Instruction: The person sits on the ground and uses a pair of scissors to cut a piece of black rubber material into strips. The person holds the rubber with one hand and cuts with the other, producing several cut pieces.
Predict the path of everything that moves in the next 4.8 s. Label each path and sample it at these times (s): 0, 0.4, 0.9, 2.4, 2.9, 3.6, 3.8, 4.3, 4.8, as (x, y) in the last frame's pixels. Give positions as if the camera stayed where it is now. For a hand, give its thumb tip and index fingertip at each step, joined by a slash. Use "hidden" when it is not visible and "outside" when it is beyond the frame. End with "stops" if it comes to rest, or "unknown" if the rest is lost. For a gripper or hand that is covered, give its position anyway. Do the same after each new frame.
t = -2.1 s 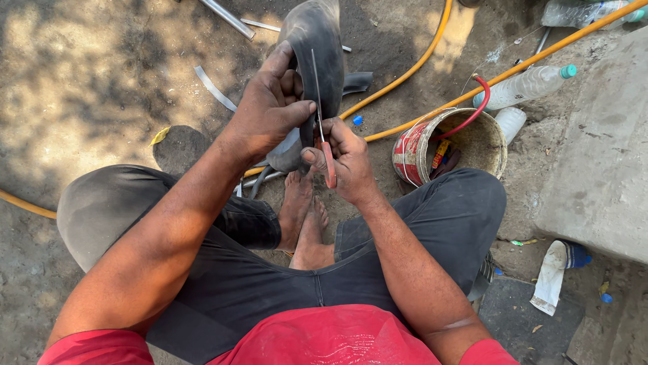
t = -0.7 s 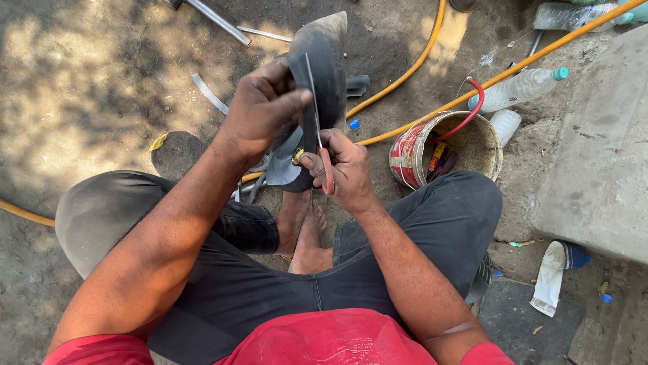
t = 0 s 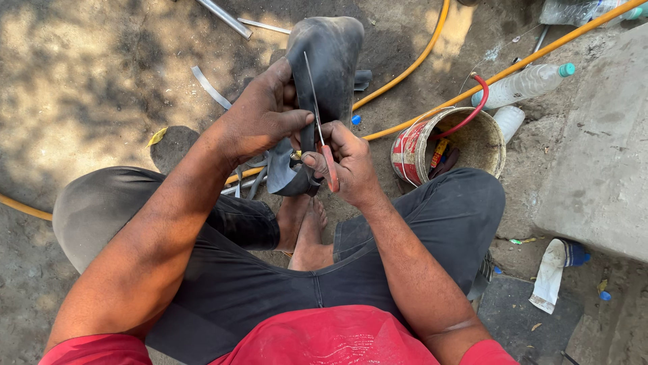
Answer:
black rubber inner tube: (324, 86) (312, 75) (324, 86) (320, 79) (319, 82) (319, 93) (319, 87) (326, 87) (320, 85)
left hand: (307, 113)/(312, 76) (305, 92)/(287, 25) (309, 103)/(312, 59) (314, 103)/(292, 40) (301, 77)/(288, 28) (307, 95)/(307, 62) (303, 88)/(299, 49) (318, 110)/(321, 74) (310, 97)/(296, 46)

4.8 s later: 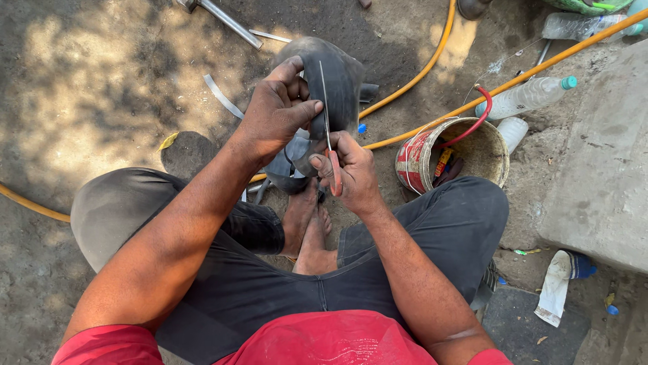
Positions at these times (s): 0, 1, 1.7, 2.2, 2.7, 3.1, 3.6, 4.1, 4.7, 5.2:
orange-handled scissors: (330, 148) (326, 154) (328, 147) (320, 155) (323, 159) stops
black rubber inner tube: (329, 93) (316, 92) (312, 82) (312, 87) (319, 104) (323, 102) (318, 107) (316, 98) (321, 119) (319, 115)
left hand: (320, 105)/(308, 56) (315, 109)/(316, 71) (318, 110)/(316, 77) (304, 85)/(298, 98) (309, 97)/(306, 109) (312, 93)/(307, 108) (306, 92)/(306, 108) (309, 101)/(306, 121) (309, 121)/(310, 133) (304, 99)/(304, 116)
right hand: (309, 161)/(318, 152) (307, 166)/(316, 155) (308, 162)/(314, 147) (301, 170)/(310, 156) (306, 171)/(311, 160) (311, 166)/(314, 156) (308, 168)/(313, 155) (309, 171)/(315, 157) (311, 179)/(316, 159) (312, 177)/(316, 158)

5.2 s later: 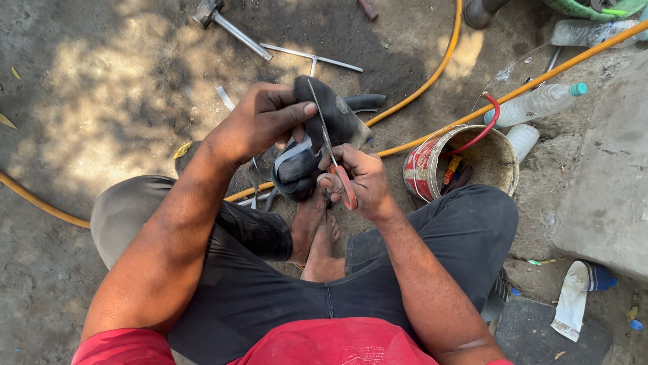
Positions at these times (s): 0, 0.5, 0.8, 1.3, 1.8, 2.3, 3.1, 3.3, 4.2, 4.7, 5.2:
orange-handled scissors: (335, 164) (340, 165) (340, 164) (341, 164) (349, 158) (353, 145) (377, 144) (376, 148) (393, 134) (363, 147) (382, 145)
black rubber inner tube: (326, 124) (326, 132) (323, 136) (320, 152) (309, 170) (304, 183) (315, 164) (317, 162) (337, 127) (312, 149) (323, 150)
left hand: (312, 109)/(312, 125) (317, 113)/(324, 119) (321, 116)/(327, 127) (328, 131)/(337, 128) (329, 136)/(335, 133) (329, 162)/(334, 150) (342, 174)/(348, 152) (354, 179)/(350, 163) (354, 152)/(355, 137) (331, 115)/(336, 109) (337, 134)/(348, 128)
right hand: (321, 184)/(324, 166) (325, 180)/(328, 167) (324, 179)/(328, 168) (329, 176)/(330, 167) (331, 176)/(335, 155) (344, 158)/(347, 140) (356, 146)/(370, 142) (352, 153)/(365, 147) (366, 141)/(380, 140) (342, 154)/(357, 151) (359, 151)/(373, 145)

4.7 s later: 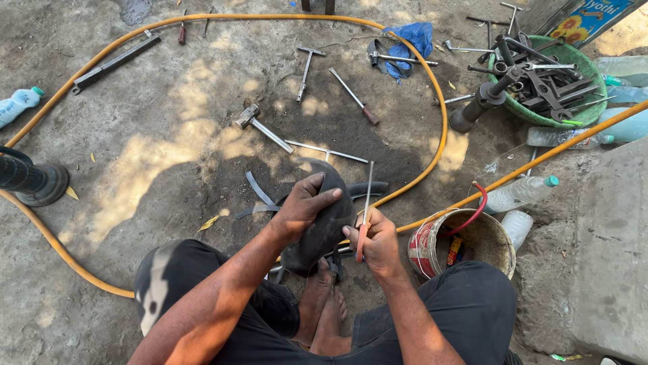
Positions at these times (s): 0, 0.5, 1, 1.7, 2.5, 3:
orange-handled scissors: (364, 223) (380, 220) (384, 218) (370, 221) (391, 224) (391, 228)
black rubber inner tube: (322, 221) (331, 222) (337, 216) (330, 221) (340, 222) (344, 231)
left hand: (339, 194)/(342, 191) (343, 209)/(352, 205) (342, 199)/(347, 184) (338, 228)/(348, 211) (334, 213)/(347, 199) (324, 209)/(333, 210)
right hand: (347, 228)/(360, 226) (361, 225)/(373, 220) (366, 222)/(377, 216) (365, 220)/(356, 221) (368, 222)/(375, 208) (376, 229)/(373, 224)

